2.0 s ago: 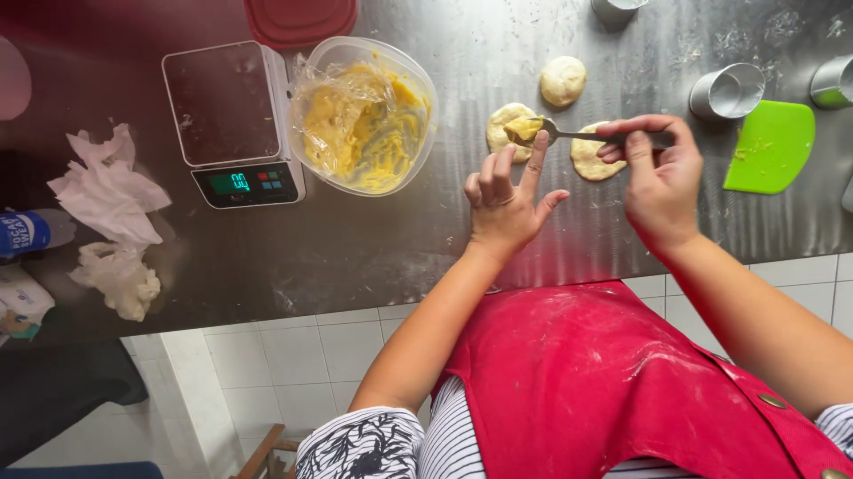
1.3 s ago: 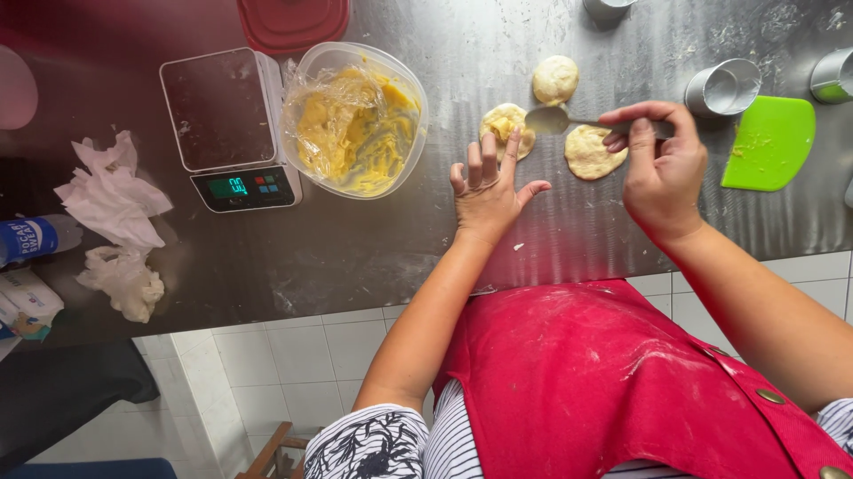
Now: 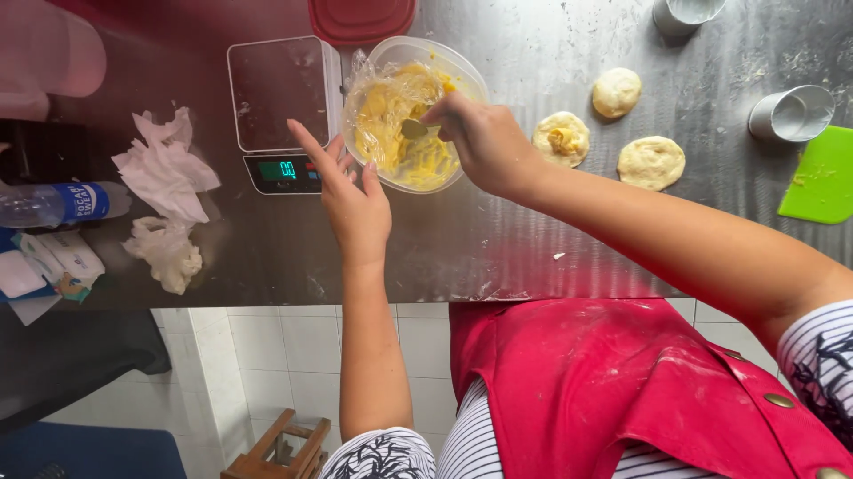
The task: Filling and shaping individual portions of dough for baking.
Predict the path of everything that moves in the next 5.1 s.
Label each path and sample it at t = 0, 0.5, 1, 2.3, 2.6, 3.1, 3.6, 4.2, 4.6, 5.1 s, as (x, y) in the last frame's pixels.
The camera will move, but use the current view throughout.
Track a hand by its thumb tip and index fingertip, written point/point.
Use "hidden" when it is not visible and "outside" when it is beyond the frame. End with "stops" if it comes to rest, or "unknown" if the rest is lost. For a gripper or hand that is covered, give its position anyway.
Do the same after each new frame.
metal spoon: (432, 126) (413, 142) (500, 110) (768, 172) (779, 167) (809, 150) (748, 142) (427, 123) (419, 139) (461, 123)
left hand: (371, 166)/(290, 124) (366, 162)/(287, 122) (357, 164)/(293, 127) (675, 209)/(674, 151) (666, 207)/(664, 150) (657, 209)/(667, 155) (658, 224)/(651, 156) (358, 160)/(292, 111) stops
right hand: (449, 122)/(433, 115) (442, 134)/(424, 137) (546, 81)/(534, 81) (817, 177)/(799, 172) (837, 175)/(824, 172) outside (847, 134)/(824, 131) (433, 121)/(426, 111) (432, 136)/(424, 135) (486, 87)/(472, 94)

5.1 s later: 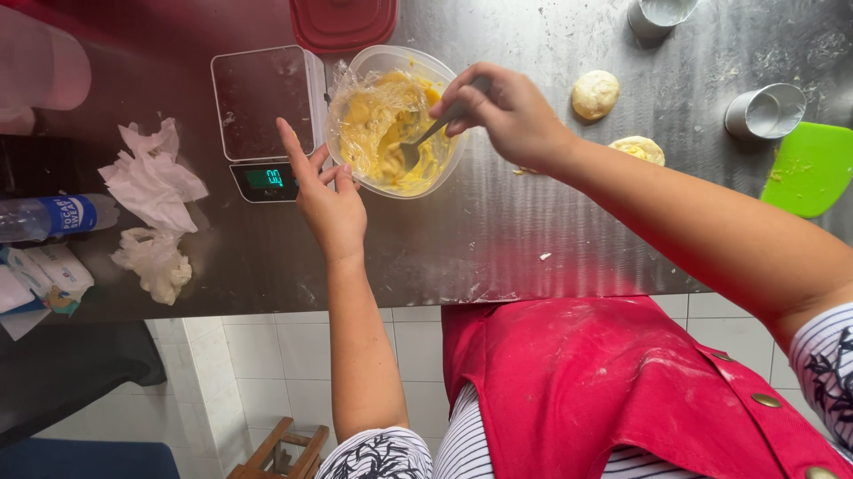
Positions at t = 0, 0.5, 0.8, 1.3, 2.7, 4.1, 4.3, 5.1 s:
metal spoon: (436, 128) (412, 135) (407, 148) (413, 150) (447, 133) stops
round dough portion: (594, 94) (594, 94) (594, 94) (594, 94) (604, 88) (554, 201) (551, 212) (553, 214)
left hand: (344, 168)/(275, 121) (341, 171)/(275, 124) (340, 170)/(273, 125) (340, 171)/(272, 125) (478, 199)/(474, 180) (580, 264)/(549, 209) (566, 258)/(524, 204) (556, 279)/(527, 226)
right hand: (460, 91)/(447, 98) (416, 115)/(412, 117) (410, 129)/(406, 137) (420, 125)/(418, 131) (583, 84)/(581, 75) (556, 258)/(550, 201) (564, 263)/(556, 205) (581, 256)/(571, 205)

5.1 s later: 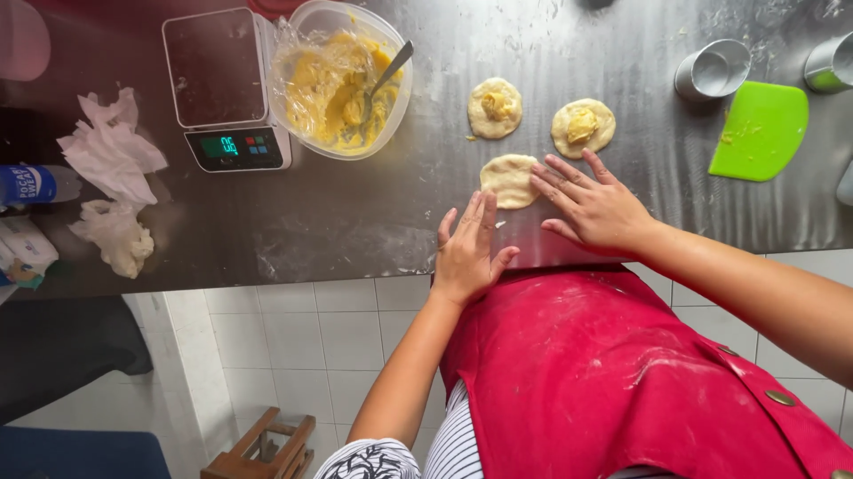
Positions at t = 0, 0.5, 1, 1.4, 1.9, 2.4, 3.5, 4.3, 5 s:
metal spoon: (380, 82) (380, 82) (380, 82) (359, 104) (357, 111) (510, 127) (591, 192) (619, 156) (560, 119)
left hand: (518, 249)/(487, 194) (530, 232)/(485, 168) (417, 206)/(363, 172) (317, 152)/(221, 130) (328, 155)/(234, 127) (441, 213)/(396, 159) (555, 246)/(530, 170) (559, 238)/(539, 174) (510, 238)/(491, 186)
right hand: (544, 224)/(533, 172) (532, 217)/(531, 160) (454, 105)/(464, 46) (393, 107)/(402, 91) (401, 114)/(386, 113) (567, 128)/(565, 129) (621, 204)/(620, 207) (673, 167)/(666, 170) (620, 116)/(609, 131)

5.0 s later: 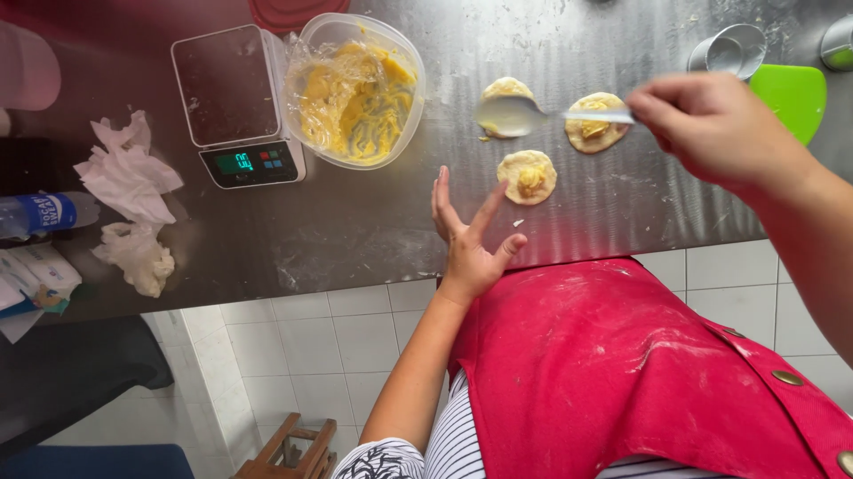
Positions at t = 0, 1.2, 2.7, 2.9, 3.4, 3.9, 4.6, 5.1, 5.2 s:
metal spoon: (573, 116) (377, 80) stops
round dough portion: (526, 177) (529, 175) (534, 168) (534, 168) (543, 172) stops
left hand: (528, 238)/(505, 186) (522, 200)/(516, 162) (534, 185)/(528, 149) (527, 180)/(535, 152) (546, 184)/(531, 128) (534, 189)/(530, 150) (550, 188)/(533, 155) (543, 183)/(538, 160) (548, 190)/(538, 162)
right hand: (636, 109)/(624, 125) (552, 171)/(555, 162) (547, 168)/(543, 164) (549, 169)/(544, 168) (551, 180)/(548, 180) (568, 191)/(558, 162) (561, 184)/(558, 180) (552, 185)/(552, 177) (556, 179)/(556, 174)

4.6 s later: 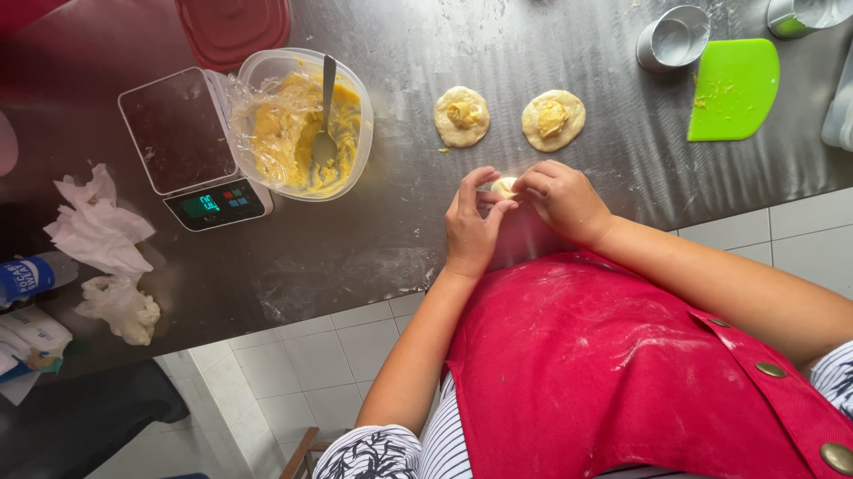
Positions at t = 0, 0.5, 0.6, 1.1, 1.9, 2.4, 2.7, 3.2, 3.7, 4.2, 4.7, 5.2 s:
round dough portion: (505, 189) (502, 187) (504, 185) (515, 184) (512, 163) (541, 146) (560, 139) (595, 109) (616, 71) (623, 65) (619, 35) outside
left hand: (511, 199)/(490, 169) (504, 196)/(493, 176) (509, 202)/(492, 178) (505, 194)/(498, 175) (509, 172)/(489, 152) (526, 151)/(505, 123) (531, 129)/(521, 102) (571, 105)/(565, 68) (596, 66)/(586, 29) (609, 55)/(595, 20) (603, 34)/(588, 2) outside
right hand: (523, 192)/(519, 189) (513, 196)/(512, 188) (516, 189)/(515, 185) (531, 182)/(530, 178) (533, 168)/(525, 163) (559, 154)/(551, 142) (576, 150)/(576, 131) (631, 96)/(630, 80) (634, 77)/(652, 55) (648, 54)/(673, 32) (658, 13)/outside outside

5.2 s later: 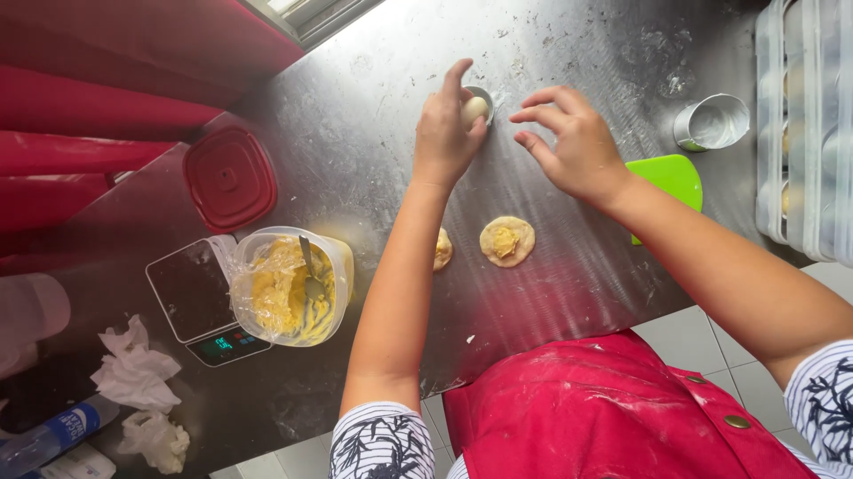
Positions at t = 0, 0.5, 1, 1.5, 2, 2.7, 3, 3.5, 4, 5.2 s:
left hand: (479, 119)/(466, 61) (475, 111)/(477, 61) (464, 124)/(444, 77) (495, 259)/(477, 222) (518, 261)/(481, 233) (501, 249)/(489, 214) (503, 270)/(488, 236) (504, 261)/(489, 228) (500, 264)/(492, 239) (506, 268)/(483, 232)
right hand: (519, 138)/(516, 121) (508, 123)/(484, 106) (513, 131)/(492, 110) (537, 238)/(539, 230) (526, 267)/(526, 248) (520, 254)/(515, 232) (517, 248)/(514, 244) (513, 256)/(520, 221) (526, 263)/(525, 253) (530, 251)/(523, 247)

